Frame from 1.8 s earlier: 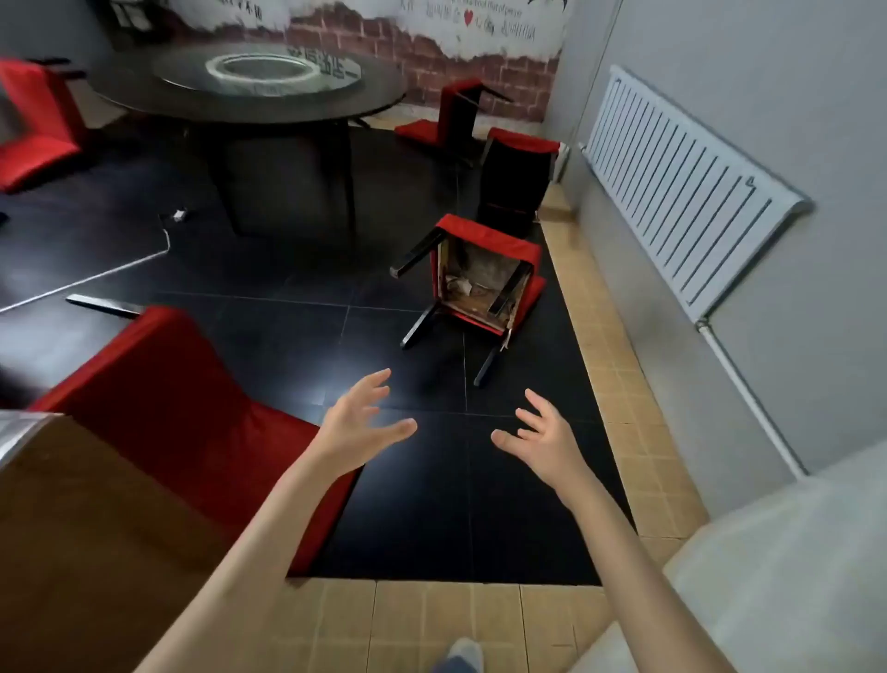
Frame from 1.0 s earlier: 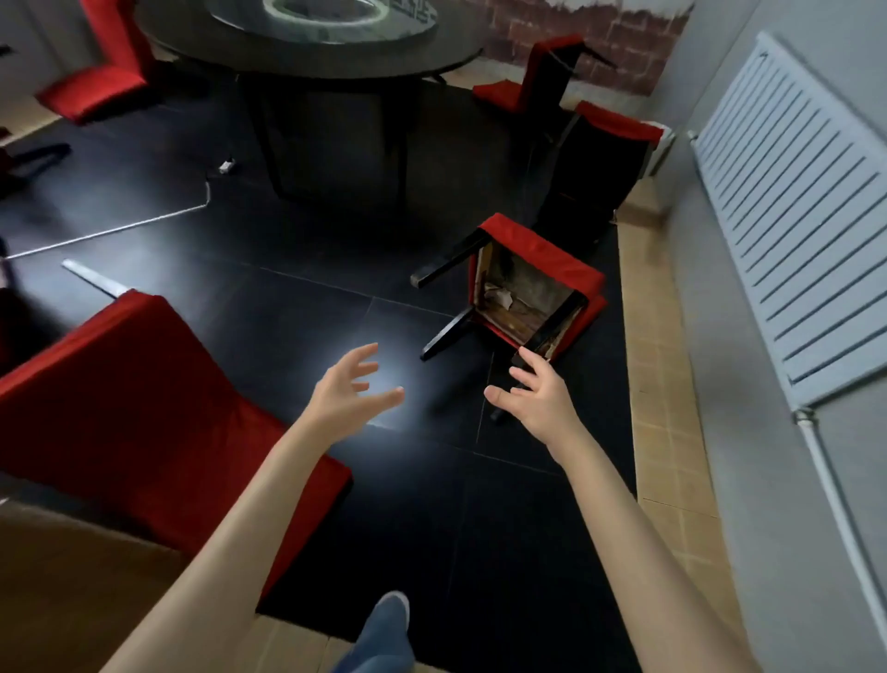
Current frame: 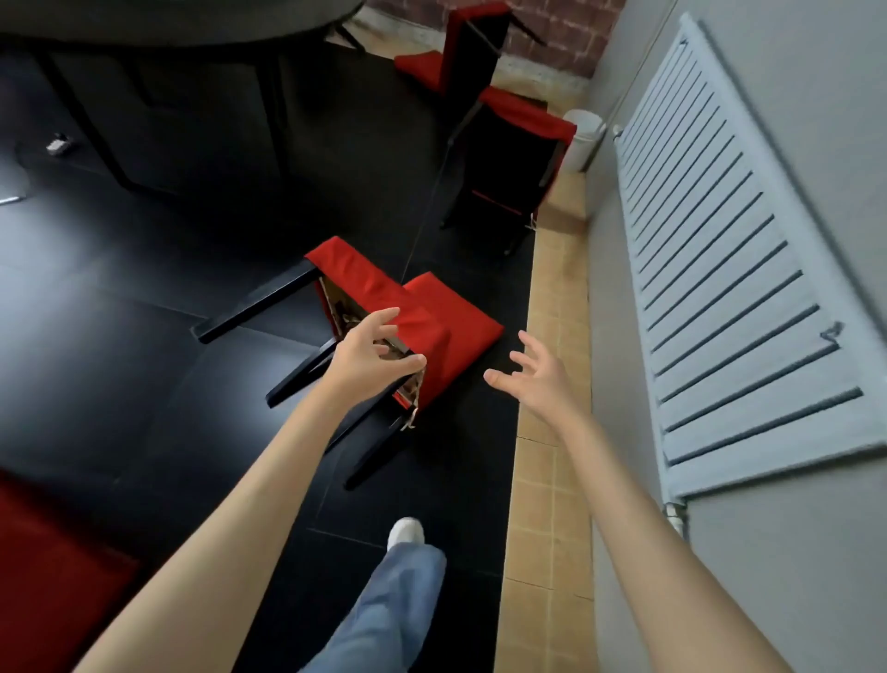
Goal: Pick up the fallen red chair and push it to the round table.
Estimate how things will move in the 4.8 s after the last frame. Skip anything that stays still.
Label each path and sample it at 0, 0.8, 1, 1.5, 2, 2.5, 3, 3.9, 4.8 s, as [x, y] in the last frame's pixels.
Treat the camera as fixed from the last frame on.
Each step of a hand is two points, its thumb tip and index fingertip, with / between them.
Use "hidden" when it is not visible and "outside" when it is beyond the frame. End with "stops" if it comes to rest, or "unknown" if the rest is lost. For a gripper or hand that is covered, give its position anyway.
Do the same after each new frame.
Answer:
red chair with black legs: [402, 326] [402, 326] [402, 326] [402, 326] [402, 326] [402, 326] [402, 326] [422, 340] [422, 336]
left hand: [422, 356]/[397, 306] [504, 238]/[472, 218] [510, 244]/[475, 230] [482, 280]/[452, 278] [475, 337]/[449, 335] [473, 360]/[448, 366] [463, 354]/[444, 382] [455, 348]/[445, 384] [455, 347]/[444, 382]
right hand: [483, 371]/[520, 331] [538, 237]/[545, 216] [534, 237]/[534, 218] [499, 266]/[500, 252] [481, 323]/[479, 309] [481, 343]/[486, 326] [473, 340]/[493, 328] stops

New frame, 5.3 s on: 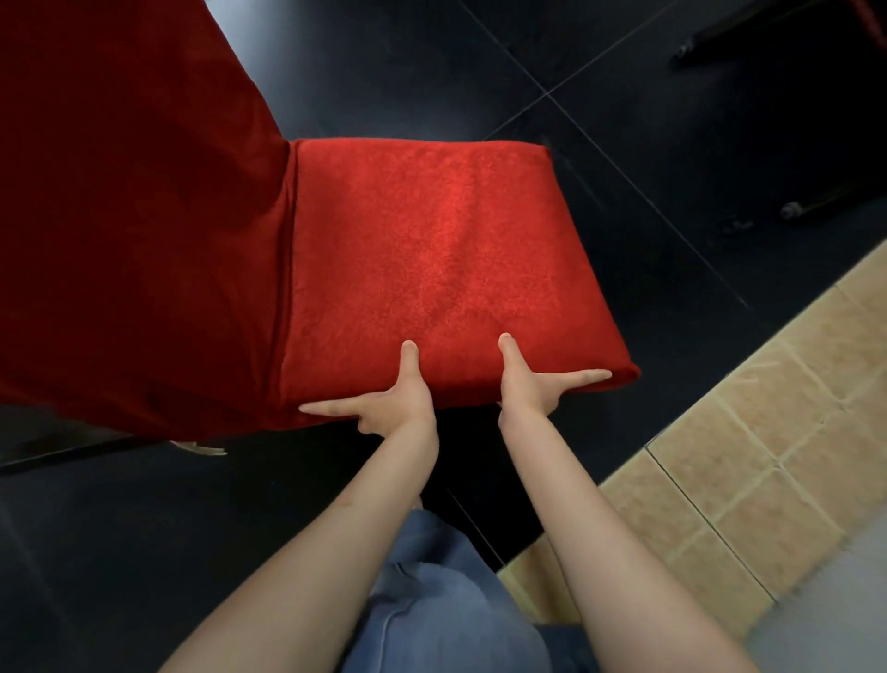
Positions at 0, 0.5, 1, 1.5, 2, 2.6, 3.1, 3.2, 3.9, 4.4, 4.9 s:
red chair with black legs: [284, 271] [261, 212] [244, 135] [206, 73] outside outside outside outside outside outside outside
left hand: [409, 336]/[307, 411] [381, 208]/[242, 294] [348, 14]/[166, 91] outside outside outside outside outside outside outside outside
right hand: [499, 332]/[602, 375] [501, 214]/[643, 268] [492, 44]/[677, 85] outside outside outside outside outside outside outside outside

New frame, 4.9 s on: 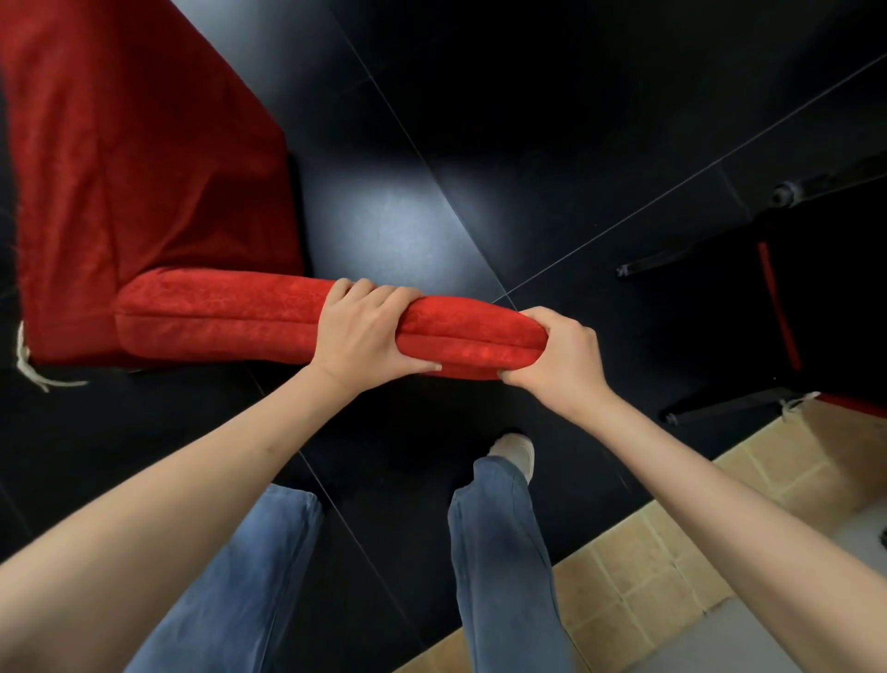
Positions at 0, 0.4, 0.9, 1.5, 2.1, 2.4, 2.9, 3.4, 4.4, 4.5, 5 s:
red chair with black legs: [215, 250] [183, 217] [142, 173] [67, 161] [47, 146] [8, 130] outside outside outside outside outside
left hand: [444, 367]/[410, 301] [387, 292]/[339, 217] [237, 134]/[165, 71] outside outside unknown
right hand: [500, 374]/[504, 330] [461, 299]/[468, 224] [251, 81]/outside outside outside outside outside unknown

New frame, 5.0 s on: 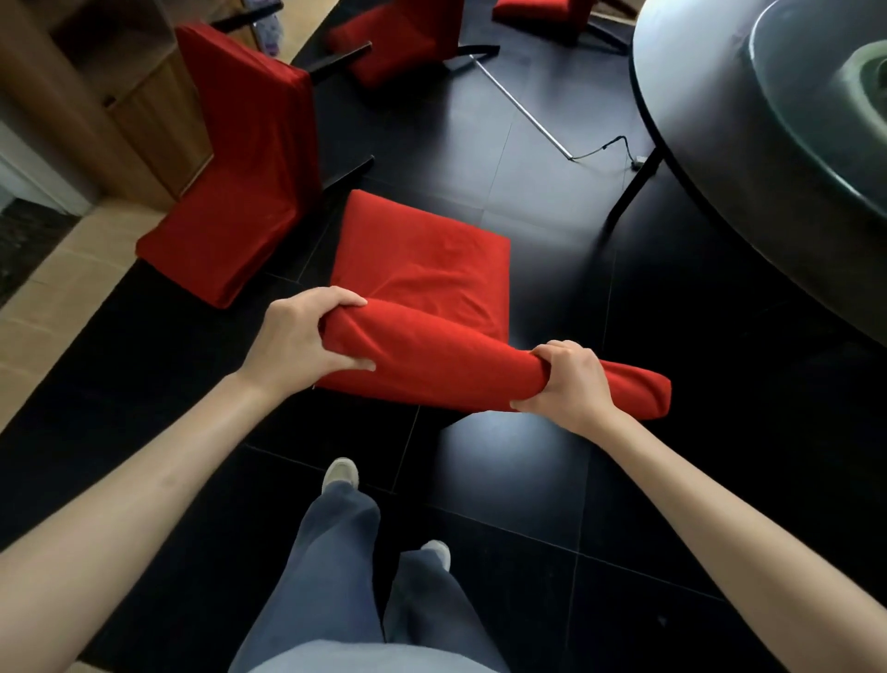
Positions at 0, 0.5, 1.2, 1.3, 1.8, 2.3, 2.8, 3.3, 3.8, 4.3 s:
red chair with black legs: [430, 316] [425, 367] [334, 480] [324, 501] [287, 590] [264, 672] outside [465, 476] stops
left hand: [373, 372]/[364, 305] [370, 442]/[358, 371] [225, 567]/[214, 495] [212, 590]/[201, 516] [159, 660]/[163, 568] outside/[119, 621] outside/[84, 596] outside outside outside
right hand: [508, 402]/[524, 365] [519, 454]/[534, 417] [399, 566]/[419, 526] [387, 587]/[407, 546] outside/[372, 649] outside outside [54, 582]/[119, 501] [77, 336]/[123, 295] [50, 183]/[95, 166]

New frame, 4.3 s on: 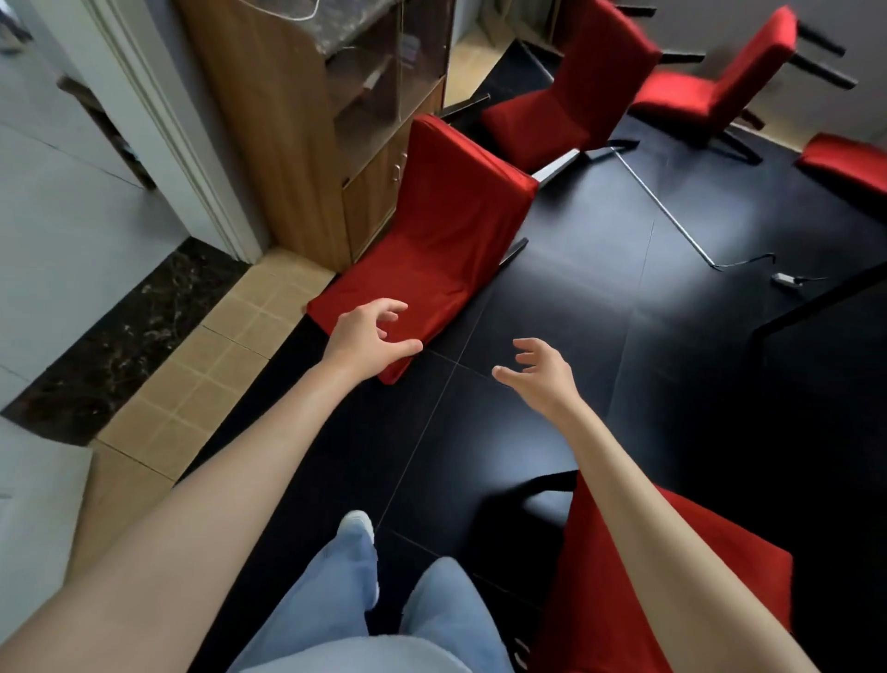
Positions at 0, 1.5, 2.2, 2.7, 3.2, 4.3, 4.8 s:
red chair with black legs: [432, 247] [432, 247] [432, 247] [432, 268] [433, 270] [450, 279] [462, 294]
left hand: [422, 344]/[407, 305] [415, 275]/[386, 276] [425, 330]/[396, 348] [416, 329]/[399, 363] [413, 333]/[392, 366] [443, 355]/[424, 391] [450, 370]/[430, 409]
right hand: [492, 365]/[512, 339] [449, 266]/[458, 251] [438, 310]/[450, 290] [436, 315]/[461, 301] [432, 312]/[464, 297] [459, 331]/[486, 309] [468, 343]/[496, 321]

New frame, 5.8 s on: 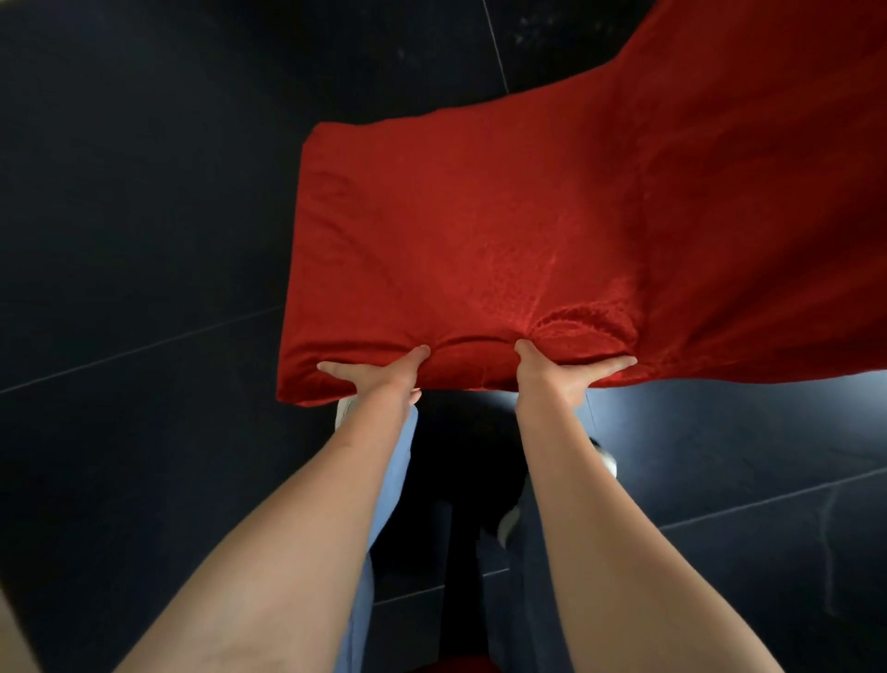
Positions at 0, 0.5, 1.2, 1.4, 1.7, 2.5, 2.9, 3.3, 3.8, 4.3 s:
red chair with black legs: [640, 229] [589, 303] [590, 309] [608, 268] [646, 200] [698, 91] [671, 90] [674, 92] [687, 53] [697, 39]
left hand: [426, 340]/[336, 363] [374, 391]/[272, 401] [335, 388]/[220, 389] [343, 357]/[218, 353] [336, 274]/[208, 274] [342, 177]/[186, 183] [328, 147]/[165, 129] [337, 97]/[171, 63] [339, 73]/[172, 41] [335, 51]/[164, 25]
right hand: [518, 339]/[629, 363] [467, 393]/[579, 430] [440, 397]/[555, 420] [446, 365]/[564, 377] [456, 287]/[595, 301] [473, 185]/[628, 208] [457, 180]/[610, 230] [467, 136]/[614, 207] [474, 111]/[618, 180] [476, 128]/[613, 168]

